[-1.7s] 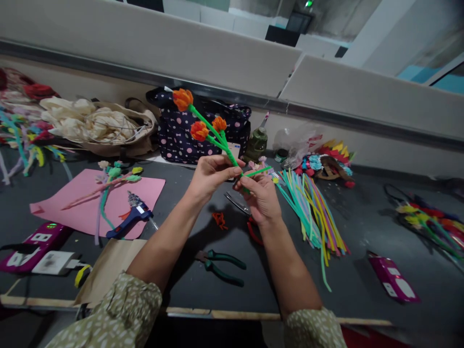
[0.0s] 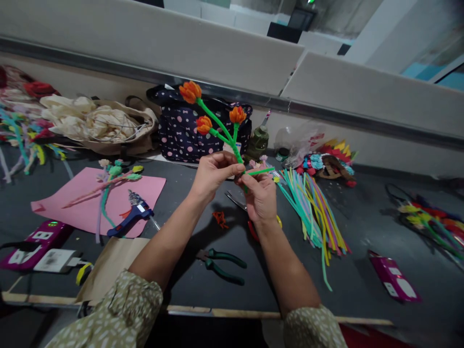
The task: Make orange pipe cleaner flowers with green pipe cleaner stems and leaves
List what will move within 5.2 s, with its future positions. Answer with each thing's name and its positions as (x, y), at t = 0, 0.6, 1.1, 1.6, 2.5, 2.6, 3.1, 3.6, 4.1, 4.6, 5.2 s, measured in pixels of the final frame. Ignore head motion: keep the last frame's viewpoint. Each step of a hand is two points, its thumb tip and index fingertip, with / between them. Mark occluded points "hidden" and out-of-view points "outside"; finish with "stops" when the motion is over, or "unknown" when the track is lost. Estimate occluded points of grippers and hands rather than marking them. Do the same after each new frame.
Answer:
left hand: (246, 168)/(237, 167) (248, 167)/(243, 163) (246, 167)/(238, 164) (246, 165)/(242, 162) (245, 166)/(241, 165) (245, 166)/(241, 166) (246, 167)/(244, 165) (251, 170)/(246, 162) (247, 167)/(244, 162) (248, 168)/(246, 162) (248, 168)/(241, 164)

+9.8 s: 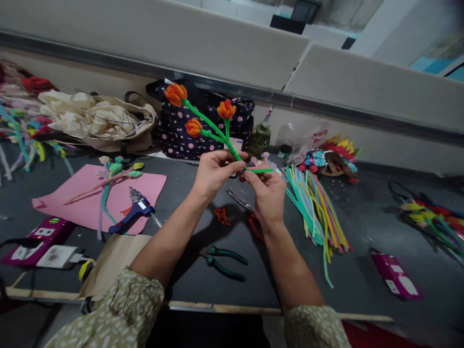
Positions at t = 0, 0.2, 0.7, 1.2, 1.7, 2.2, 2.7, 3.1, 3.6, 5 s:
orange pipe cleaner flower sprig with green stem: (223, 137) (223, 137) (225, 136) (222, 137) (224, 139) (224, 138) (227, 140) (224, 140) (223, 137) outside
left hand: (249, 164)/(246, 157) (250, 166)/(247, 158) (245, 161)/(244, 155) (237, 157)/(239, 152) (243, 162)/(244, 157) (248, 165)/(248, 159) stops
right hand: (248, 172)/(248, 171) (247, 173)/(247, 172) (252, 166)/(246, 167) (254, 167)/(256, 164) (245, 172)/(242, 171) (248, 172)/(247, 174) (245, 180)/(243, 177) (248, 176)/(247, 175) (246, 174)/(245, 177) outside

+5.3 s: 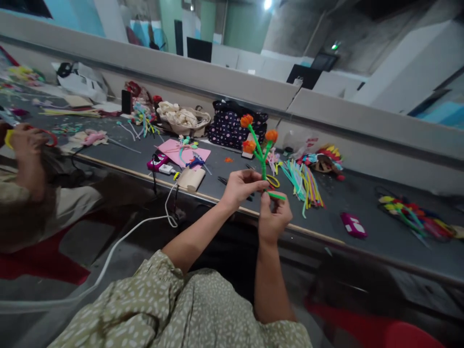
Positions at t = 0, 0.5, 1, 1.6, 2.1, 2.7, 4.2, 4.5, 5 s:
orange pipe cleaner flower sprig with green stem: (262, 158) (248, 165) (244, 166) (242, 169) (241, 169) (245, 172) (239, 171) (242, 173) (239, 172)
left hand: (270, 183)/(262, 181) (256, 192)/(251, 189) (252, 190)/(247, 188) (250, 190)/(245, 189) (249, 193)/(246, 191) (251, 194)/(248, 190) (247, 194)/(247, 191) stops
right hand: (266, 194)/(266, 194) (255, 200)/(255, 201) (250, 198)/(251, 199) (249, 199)/(246, 200) stops

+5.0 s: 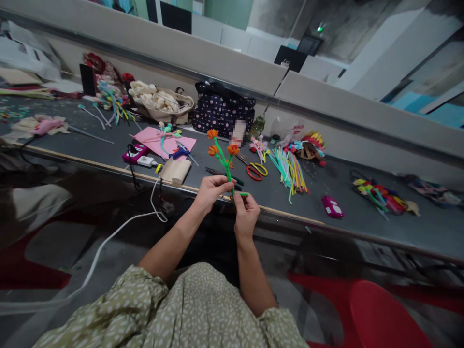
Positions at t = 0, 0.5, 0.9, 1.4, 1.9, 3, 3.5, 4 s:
orange pipe cleaner flower sprig with green stem: (226, 164) (226, 166) (227, 165) (228, 167) (226, 166) (230, 148) (236, 124) (229, 129)
left hand: (236, 186)/(236, 183) (235, 187)/(235, 185) (236, 185)/(237, 182) (239, 187)/(238, 181) (236, 187)/(238, 183) (240, 168)/(241, 163) (243, 137)/(244, 135) (238, 141)/(238, 141)
right hand: (238, 195)/(234, 195) (235, 195)/(234, 197) (238, 194)/(236, 195) (237, 197)/(235, 197) (237, 195)/(237, 197) (239, 177)/(238, 179) (243, 144)/(242, 146) (238, 146)/(237, 149)

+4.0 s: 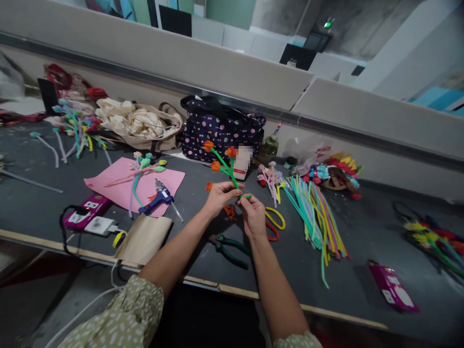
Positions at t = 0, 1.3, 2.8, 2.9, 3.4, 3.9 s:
left hand: (242, 192)/(243, 188) (231, 183)/(233, 184) (238, 193)/(237, 189) stops

